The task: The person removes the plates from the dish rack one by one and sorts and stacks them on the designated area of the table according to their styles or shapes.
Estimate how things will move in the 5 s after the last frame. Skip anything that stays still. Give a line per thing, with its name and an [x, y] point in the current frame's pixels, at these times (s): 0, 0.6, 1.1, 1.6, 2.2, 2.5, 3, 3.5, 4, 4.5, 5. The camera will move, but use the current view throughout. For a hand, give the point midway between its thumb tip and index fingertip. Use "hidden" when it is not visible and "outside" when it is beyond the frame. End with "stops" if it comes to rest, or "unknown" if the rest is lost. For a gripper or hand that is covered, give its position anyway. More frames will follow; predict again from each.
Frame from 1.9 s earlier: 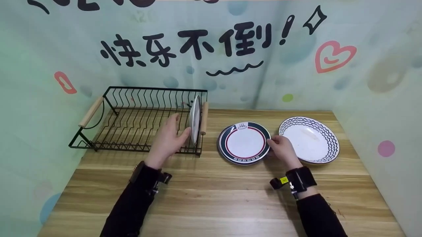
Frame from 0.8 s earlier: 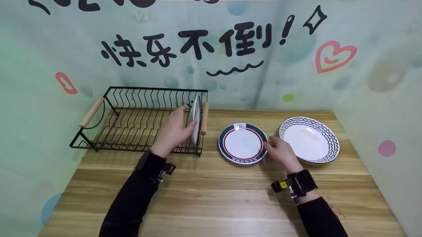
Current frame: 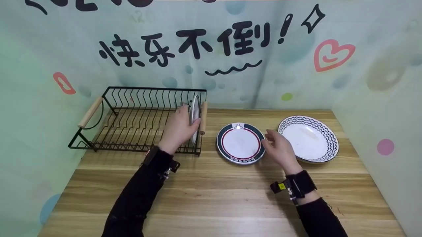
white plate with red Chinese characters: [194, 120] [194, 120] [195, 119] [195, 119] [195, 120] [194, 119] [192, 115] [189, 107] [184, 101] [185, 101] [192, 106]
left hand: [192, 107] [195, 112] [195, 116] [191, 118] [190, 117] [191, 118] [185, 112] [179, 106] [174, 103] [173, 105] [180, 110]
right hand: [264, 131] [262, 130] [259, 131] [257, 132] [257, 133] [257, 133] [254, 133] [253, 132] [255, 131] [256, 130] [258, 127]

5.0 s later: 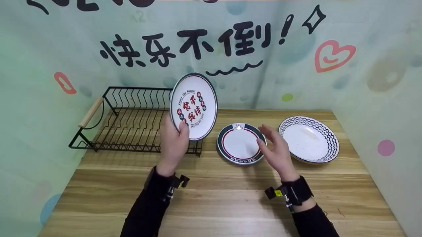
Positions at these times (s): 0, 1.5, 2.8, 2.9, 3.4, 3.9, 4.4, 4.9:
white plate with red Chinese characters: [193, 107] [225, 130] [233, 140] [233, 140] [235, 140] [238, 138] [242, 136] [245, 136]
left hand: [181, 110] [208, 128] [214, 134] [214, 133] [215, 131] [208, 127] [205, 129] [202, 133]
right hand: [258, 128] [255, 129] [258, 132] [259, 132] [261, 132] [263, 132] [268, 131] [270, 132]

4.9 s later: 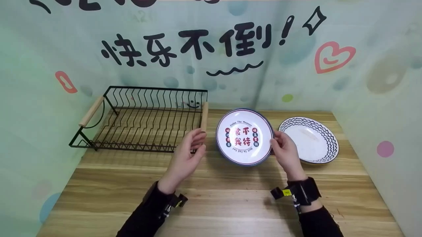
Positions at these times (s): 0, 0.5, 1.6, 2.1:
left hand: [202, 133] [196, 135] [184, 137] [182, 136]

